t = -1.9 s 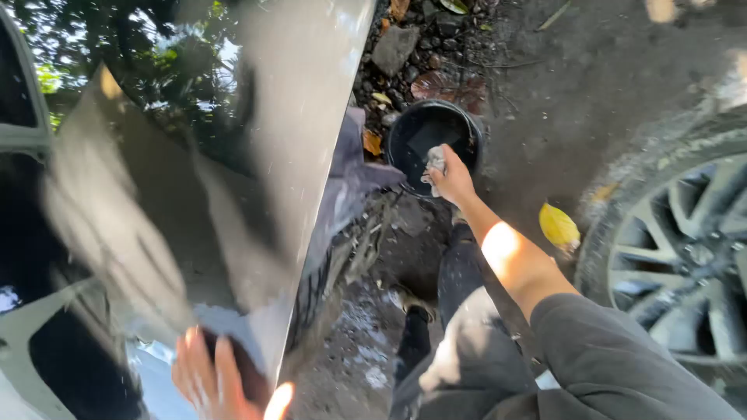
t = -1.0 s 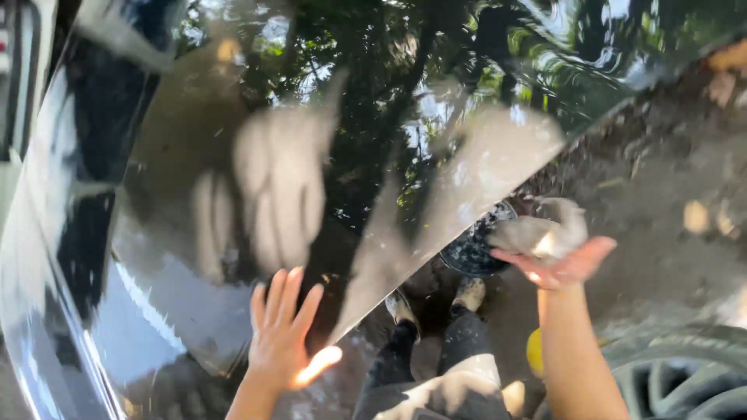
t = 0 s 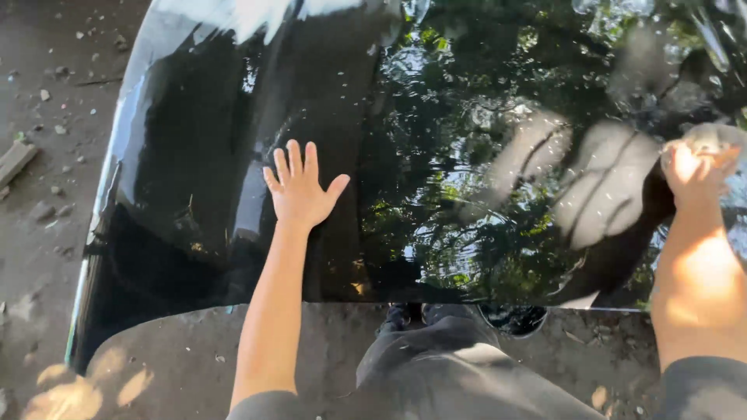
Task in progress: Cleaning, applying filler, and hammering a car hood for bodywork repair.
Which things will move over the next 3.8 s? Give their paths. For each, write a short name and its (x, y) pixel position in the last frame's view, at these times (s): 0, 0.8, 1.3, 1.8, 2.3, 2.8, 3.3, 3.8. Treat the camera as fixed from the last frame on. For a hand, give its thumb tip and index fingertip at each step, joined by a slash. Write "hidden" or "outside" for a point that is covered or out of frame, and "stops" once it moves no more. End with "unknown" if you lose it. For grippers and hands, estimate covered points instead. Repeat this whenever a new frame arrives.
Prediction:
light grey cloth rag: (707, 142) (462, 14) (695, 46) (277, 69) (295, 106) (316, 148) (339, 196) (728, 221)
left hand: (345, 178)/(307, 143) (339, 186)/(303, 150) (341, 178)/(303, 143) (340, 186)/(302, 149) (343, 181)/(307, 145) (342, 175)/(303, 142) (322, 174)/(306, 150) (329, 178)/(307, 151)
right hand: (693, 102)/(703, 89) (472, 35)/(462, 25) (682, 61)/(687, 52) (304, 81)/(292, 75) unknown

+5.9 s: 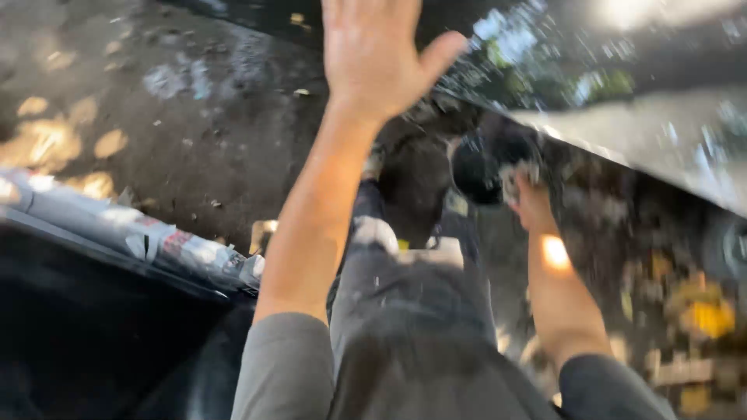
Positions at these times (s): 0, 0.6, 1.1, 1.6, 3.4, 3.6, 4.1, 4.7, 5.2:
light grey cloth rag: (511, 182) (514, 180) (516, 179) outside outside outside outside outside outside
left hand: (464, 44)/outside (458, 35)/outside (470, 35)/outside (454, 56)/outside outside outside outside outside outside
right hand: (522, 175)/(523, 176) (452, 169)/(470, 155) (548, 183)/(533, 170) outside outside outside outside outside outside

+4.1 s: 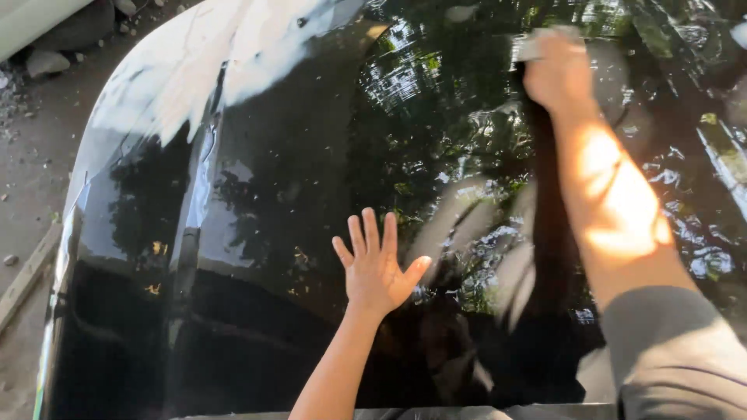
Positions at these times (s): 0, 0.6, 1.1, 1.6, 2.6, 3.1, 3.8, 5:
light grey cloth rag: (543, 44) (390, 31) (151, 220) (105, 329) (15, 321) (116, 104) (211, 99) (50, 381)
left hand: (425, 260)/(386, 212) (238, 272)/(205, 237) (180, 297)/(148, 275) (179, 378)/(164, 341) (68, 403)/(51, 374) (79, 398)/(51, 372) (79, 399)/(51, 374) (115, 416)/(73, 386)
right hand: (550, 57)/(538, 41) (376, 48)/(393, 20) (147, 248)/(142, 234) (123, 351)/(94, 338) (27, 331)/(4, 330) (104, 91)/(107, 85) (214, 93)/(214, 88) (43, 390)/(47, 378)

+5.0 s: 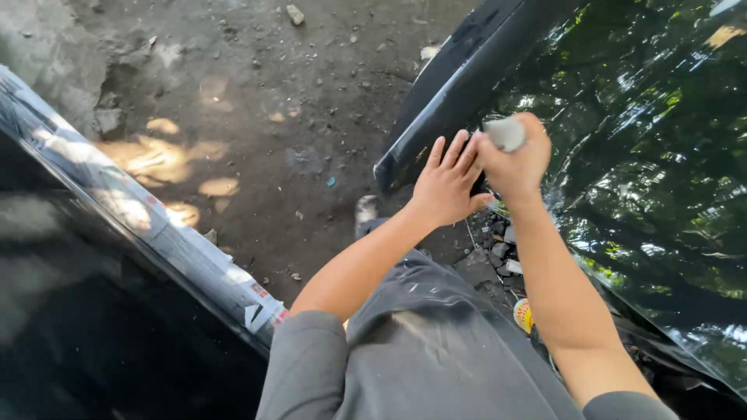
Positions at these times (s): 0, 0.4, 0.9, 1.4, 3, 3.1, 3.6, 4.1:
light grey cloth rag: (505, 134) (463, 112) (459, 142) (426, 134) hidden hidden (369, 178) (284, 308)
left hand: (491, 201)/(482, 147) (458, 121)/(468, 63) (412, 164)/(405, 116) (422, 147)/(424, 125) unknown
right hand: (485, 134)/(502, 128) (445, 110)/(470, 108) (442, 151)/(482, 139) (442, 157)/(458, 145) (440, 138)/(469, 142) (439, 141)/(468, 144) (365, 204)/(395, 203) (285, 323)/(305, 318)

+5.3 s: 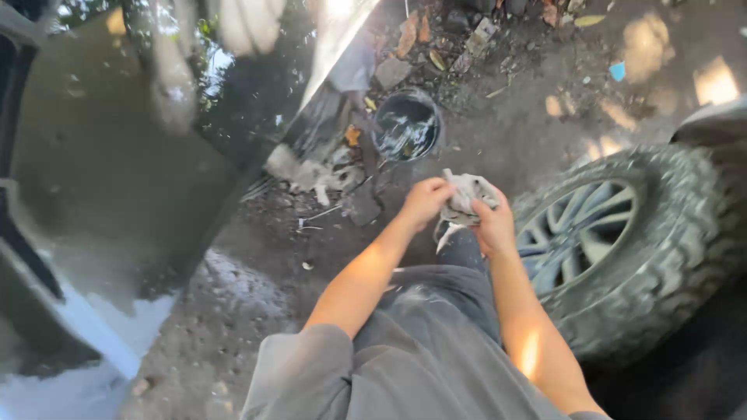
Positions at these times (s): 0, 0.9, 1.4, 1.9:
light grey cloth rag: (465, 201) (411, 116) (405, 102) (380, 151)
black plastic bucket: (406, 127) (408, 124) (406, 117) (383, 167)
left hand: (453, 185)/(454, 190) (411, 89)/(403, 84) (418, 116)/(412, 118) (395, 168)/(386, 173)
right hand: (474, 198)/(481, 181) (528, 155)/(525, 157) (524, 187)/(523, 188) (567, 156)/(562, 155)

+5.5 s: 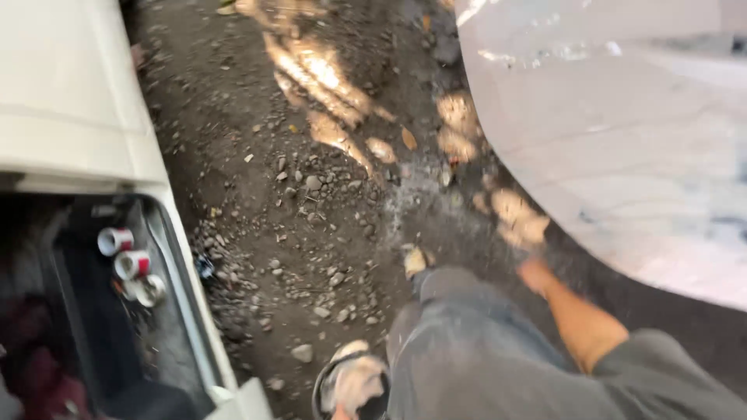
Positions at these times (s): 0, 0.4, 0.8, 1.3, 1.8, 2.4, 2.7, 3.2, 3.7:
light grey cloth rag: hidden (278, 256) (241, 121) outside outside outside outside outside outside
black plastic bucket: hidden (275, 265) (237, 133) outside outside outside stops
right hand: (514, 264)/(515, 265) (421, 144)/(423, 141) (412, 125)/(415, 128) (391, 47)/(395, 53) outside outside outside/(416, 2) outside outside

